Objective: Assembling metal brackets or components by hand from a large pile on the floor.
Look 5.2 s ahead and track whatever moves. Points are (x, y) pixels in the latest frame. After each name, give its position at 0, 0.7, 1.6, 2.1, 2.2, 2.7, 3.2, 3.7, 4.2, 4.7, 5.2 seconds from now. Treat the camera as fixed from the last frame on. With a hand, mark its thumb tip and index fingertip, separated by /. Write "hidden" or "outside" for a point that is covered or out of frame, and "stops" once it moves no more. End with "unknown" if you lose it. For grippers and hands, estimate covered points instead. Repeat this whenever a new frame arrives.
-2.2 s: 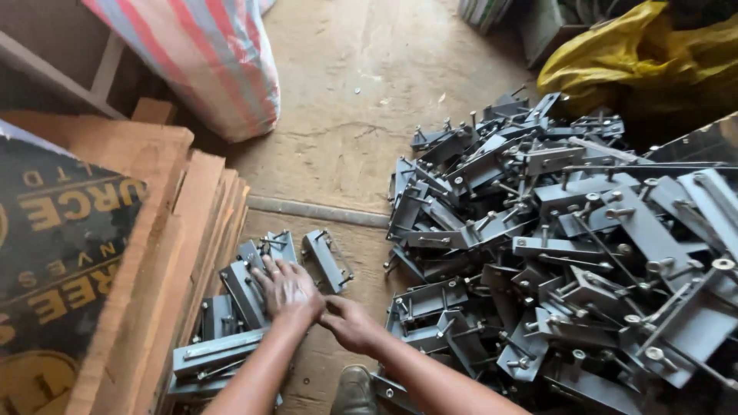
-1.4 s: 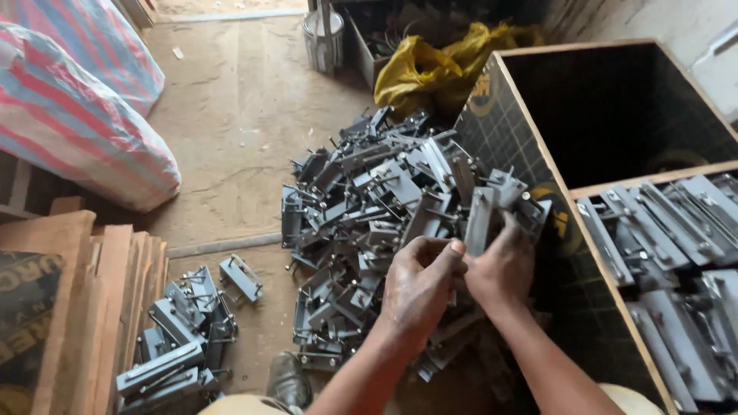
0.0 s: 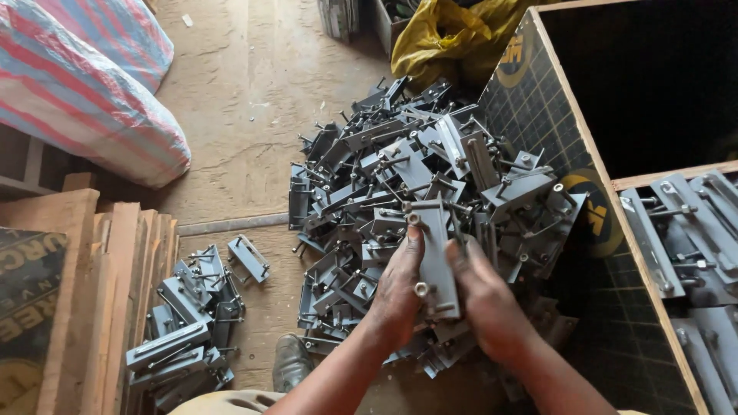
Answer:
grey metal angle bracket with bolts: (434, 261) (423, 260) (420, 260) (416, 259) (415, 258) (420, 261) (420, 260) (417, 258) (394, 264) stops
left hand: (409, 228)/(440, 229) (416, 227)/(425, 218) (451, 234)/(447, 240) (439, 234)/(436, 245) (438, 233)/(436, 242) (443, 238)/(440, 248) (439, 238)/(438, 248) (441, 236)/(441, 245) (396, 215)/(400, 229) stops
right hand: (453, 244)/(455, 235) (456, 244)/(454, 209) (467, 232)/(455, 265) (467, 236)/(459, 257) (451, 249)/(455, 245) (463, 237)/(455, 271) (452, 246)/(453, 254) (445, 249)/(450, 252) (429, 276)/(436, 282) (428, 268)/(439, 287) (425, 278)/(430, 283)

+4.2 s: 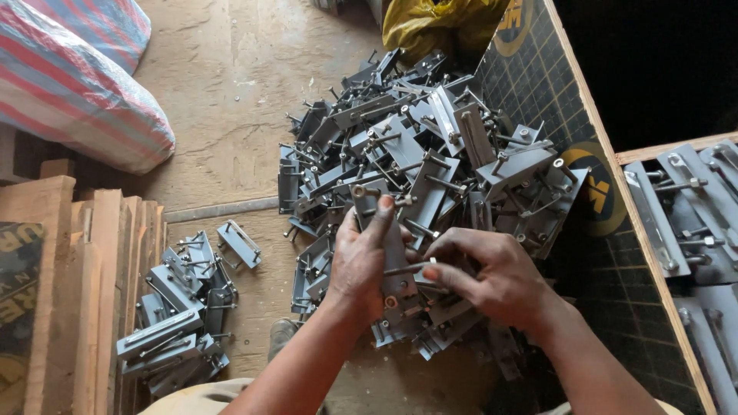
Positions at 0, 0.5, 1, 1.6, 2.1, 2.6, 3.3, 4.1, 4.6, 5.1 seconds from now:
grey metal angle bracket with bolts: (385, 250) (384, 248) (384, 245) (383, 245) (382, 245) (387, 247) (411, 246) (408, 243) (410, 242) (416, 241)
left hand: (386, 198)/(391, 213) (384, 199)/(389, 213) (385, 195)/(391, 210) (381, 195)/(388, 211) (383, 196)/(387, 212) (388, 198)/(391, 212) (421, 248)/(400, 226) (416, 244)/(397, 230) (420, 243)/(400, 234) (419, 252)/(401, 227)
right hand: (423, 263)/(430, 268) (421, 254)/(434, 273) (418, 265)/(424, 269) (414, 271)/(432, 269) (417, 262)/(430, 265) (420, 252)/(442, 271) (446, 228)/(447, 237) (431, 245)/(441, 244) (437, 237)/(446, 235) (441, 224)/(441, 248)

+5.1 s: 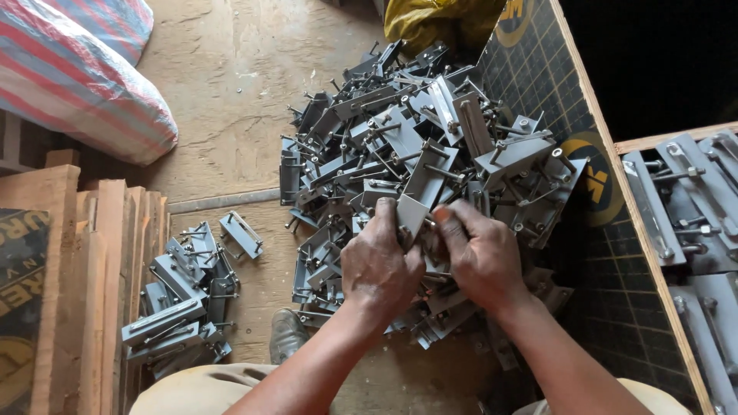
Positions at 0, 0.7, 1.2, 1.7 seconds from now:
grey metal angle bracket with bolts: (411, 227) (411, 230) (407, 230) (363, 232)
left hand: (414, 239)/(396, 214) (411, 239)/(398, 210) (420, 233)/(399, 214) (377, 204)/(362, 217)
right hand: (435, 210)/(436, 235) (446, 207)/(432, 230) (438, 213)/(433, 235) (407, 282)/(403, 258)

